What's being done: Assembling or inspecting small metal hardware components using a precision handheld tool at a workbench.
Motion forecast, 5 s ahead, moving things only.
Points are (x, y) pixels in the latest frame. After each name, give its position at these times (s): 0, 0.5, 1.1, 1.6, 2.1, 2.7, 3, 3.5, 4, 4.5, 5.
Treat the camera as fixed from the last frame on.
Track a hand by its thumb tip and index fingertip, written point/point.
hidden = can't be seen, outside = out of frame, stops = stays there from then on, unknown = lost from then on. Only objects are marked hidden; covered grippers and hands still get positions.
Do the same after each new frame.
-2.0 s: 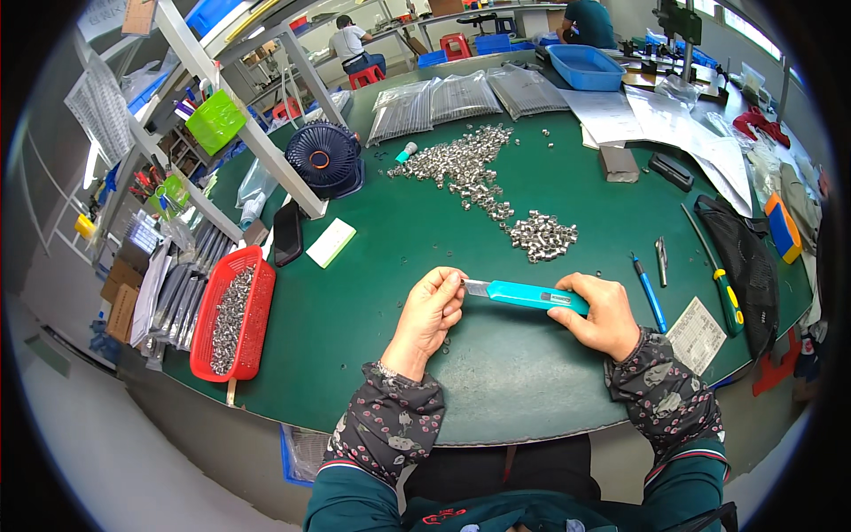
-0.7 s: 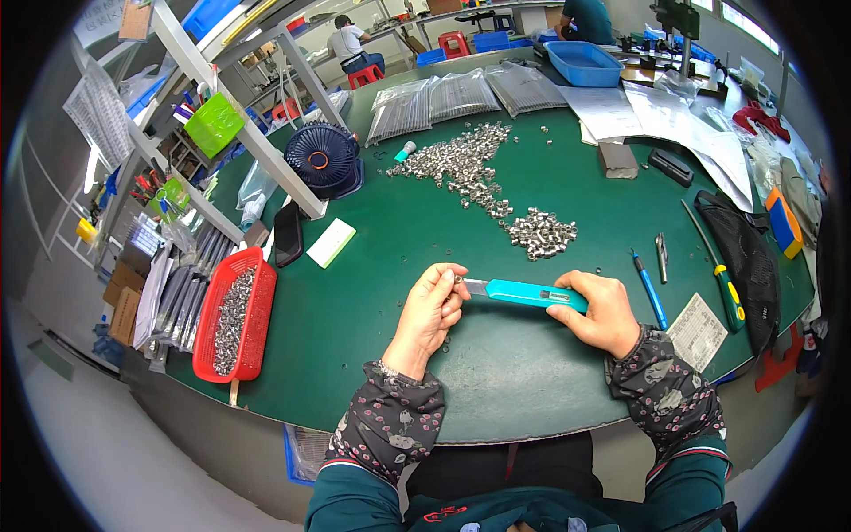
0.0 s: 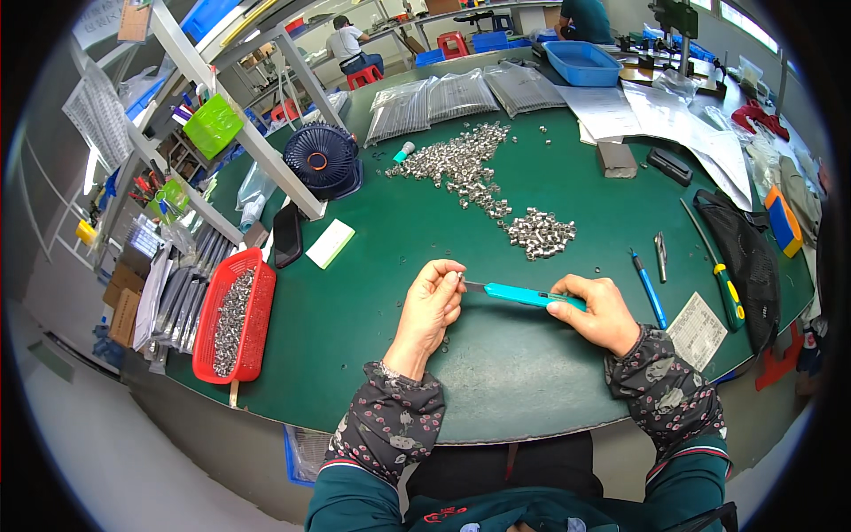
teal utility knife: (528, 297) (528, 295) (530, 287) (525, 294) (529, 289) (531, 278) (533, 277) (527, 293) (533, 278) (530, 284) (527, 293)
right hand: (550, 311)/(557, 299) (551, 308)/(556, 300) (551, 309)/(564, 292) (548, 313)/(560, 295) (551, 305)/(561, 294) (554, 303)/(566, 285) (556, 300)/(568, 281) (551, 310)/(562, 292) (557, 301)/(569, 281) (553, 306)/(565, 283) (549, 311)/(561, 292)

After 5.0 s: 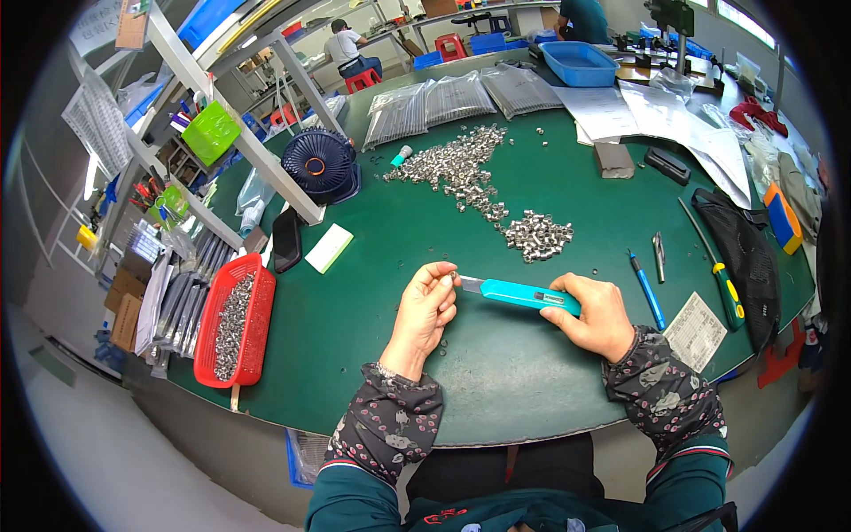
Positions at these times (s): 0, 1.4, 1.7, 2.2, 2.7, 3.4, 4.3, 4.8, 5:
teal utility knife: (524, 295) (526, 295) (525, 290) (523, 296) (521, 297) (533, 274) (547, 252) (526, 284) (523, 296)
small silver metal part: (521, 295) (521, 295) (521, 295) (521, 295) (521, 295) (521, 295) (473, 286) (448, 281) (450, 280)
left hand: (449, 278)/(452, 268) (456, 279)/(461, 273) (446, 275)/(456, 270) (452, 276)/(462, 274) (451, 274)/(466, 279) (448, 273)/(463, 283) (516, 294)/(508, 289) (440, 276)/(453, 275) (440, 273)/(455, 272)
right hand: (547, 313)/(558, 294) (545, 314)/(556, 300) (547, 309)/(559, 290) (546, 313)/(555, 299) (546, 315)/(557, 294) (557, 299)/(569, 277) (568, 278)/(580, 254) (554, 303)/(559, 282) (549, 309)/(550, 297)

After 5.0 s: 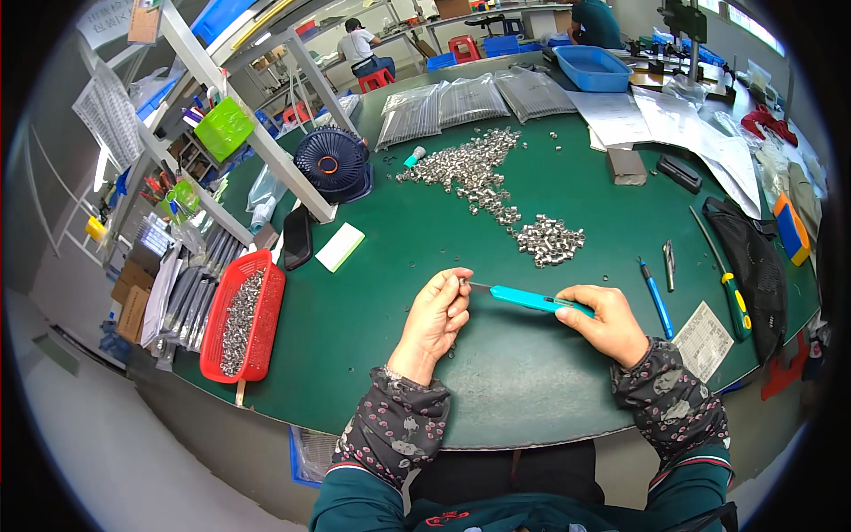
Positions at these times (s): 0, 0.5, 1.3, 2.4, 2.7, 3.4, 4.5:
right hand: (560, 314)/(561, 303) (559, 319)/(564, 298) (565, 309)/(575, 288) (561, 320)/(564, 301) (559, 321)/(567, 300) (558, 321)/(565, 301) (562, 316)/(569, 295)

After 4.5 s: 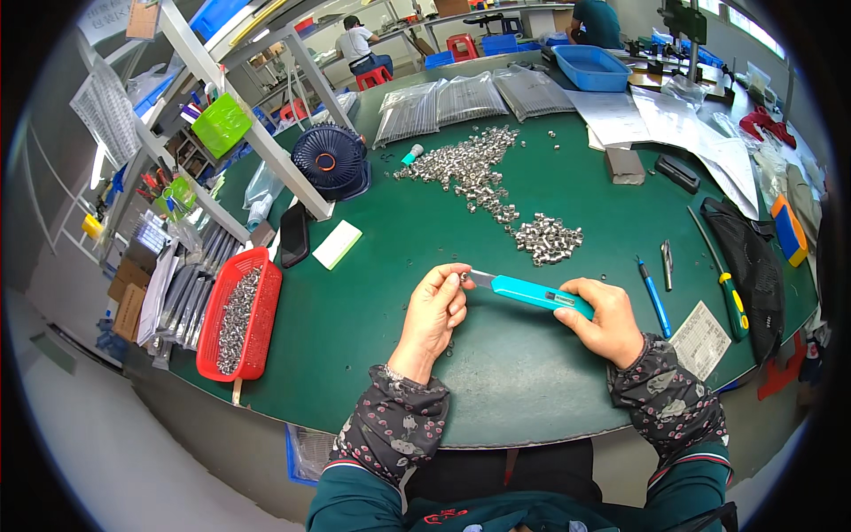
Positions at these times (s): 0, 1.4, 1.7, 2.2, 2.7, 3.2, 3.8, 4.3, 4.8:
left hand: (458, 276)/(464, 270) (455, 277)/(461, 282) (452, 274)/(462, 272) (449, 273)/(458, 275) (446, 270)/(460, 281) (449, 269)/(462, 290) (450, 275)/(460, 276) stops

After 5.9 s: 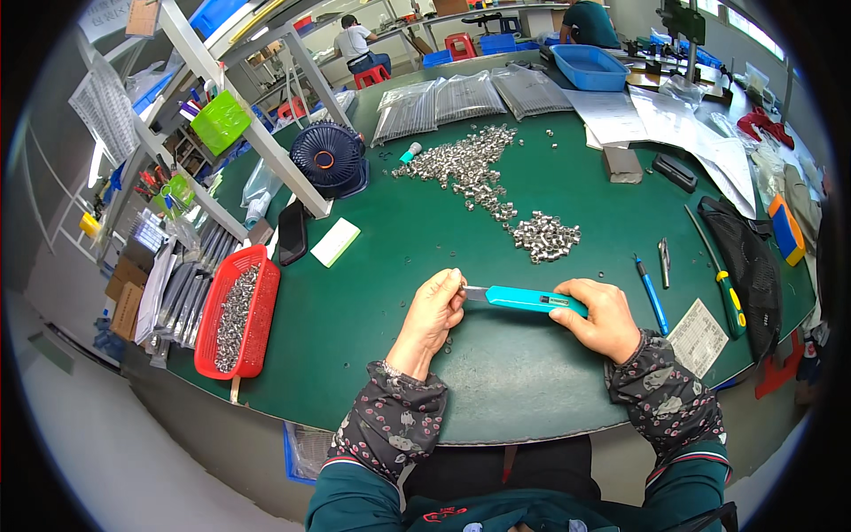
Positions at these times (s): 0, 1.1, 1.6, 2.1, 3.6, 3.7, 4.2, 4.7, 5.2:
teal utility knife: hidden (536, 301) (538, 294) (532, 294) (535, 281) (543, 269) (548, 276) (564, 240) (552, 248)
small silver metal part: (463, 286) (472, 308) (473, 297) (463, 277) (464, 277) (463, 277) (449, 275) hidden hidden
left hand: (454, 270)/(462, 287) (472, 293)/(459, 313) (468, 284)/(466, 303) (457, 275)/(460, 269) (456, 275)/(466, 275) (454, 273)/(464, 275) (440, 268)/(449, 274) (514, 250)/(504, 245) (483, 254)/(481, 256)

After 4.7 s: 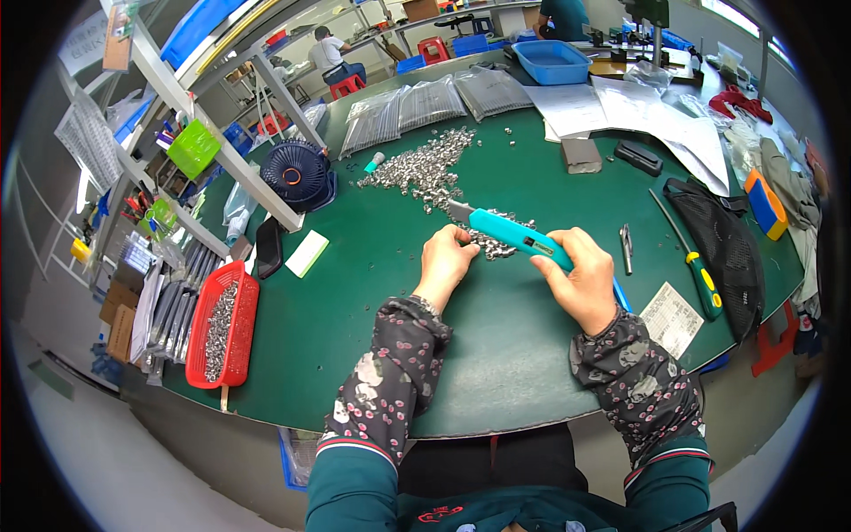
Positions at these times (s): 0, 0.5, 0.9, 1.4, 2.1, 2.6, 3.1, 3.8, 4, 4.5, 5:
teal utility knife: (513, 234) (503, 244) (483, 285) (482, 296) (481, 295) (481, 296) (479, 301) (483, 290) (483, 289) (482, 296) (483, 288)
small silver metal part: hidden (430, 270) (407, 281) (418, 285) (418, 290) (418, 291) (416, 302) (413, 289) stops
left hand: (476, 249)/(465, 244) (439, 255)/(438, 257) (400, 280)/(405, 273) (409, 282)/(417, 279) (410, 279)/(418, 287) (408, 277)/(417, 291) (414, 286)/(413, 305) (407, 281)/(414, 294) (402, 279)/(410, 278) (409, 283)/(414, 276) (409, 282)/(417, 278)
right hand: (538, 260)/(550, 243) (530, 265)/(543, 251) (509, 303)/(516, 284) (508, 310)/(512, 293) (510, 307)/(516, 287) (510, 309)/(517, 288) (510, 311)/(518, 288) (518, 304)/(525, 281) (511, 306)/(522, 284) (508, 310)/(516, 300) (513, 301)/(522, 280)

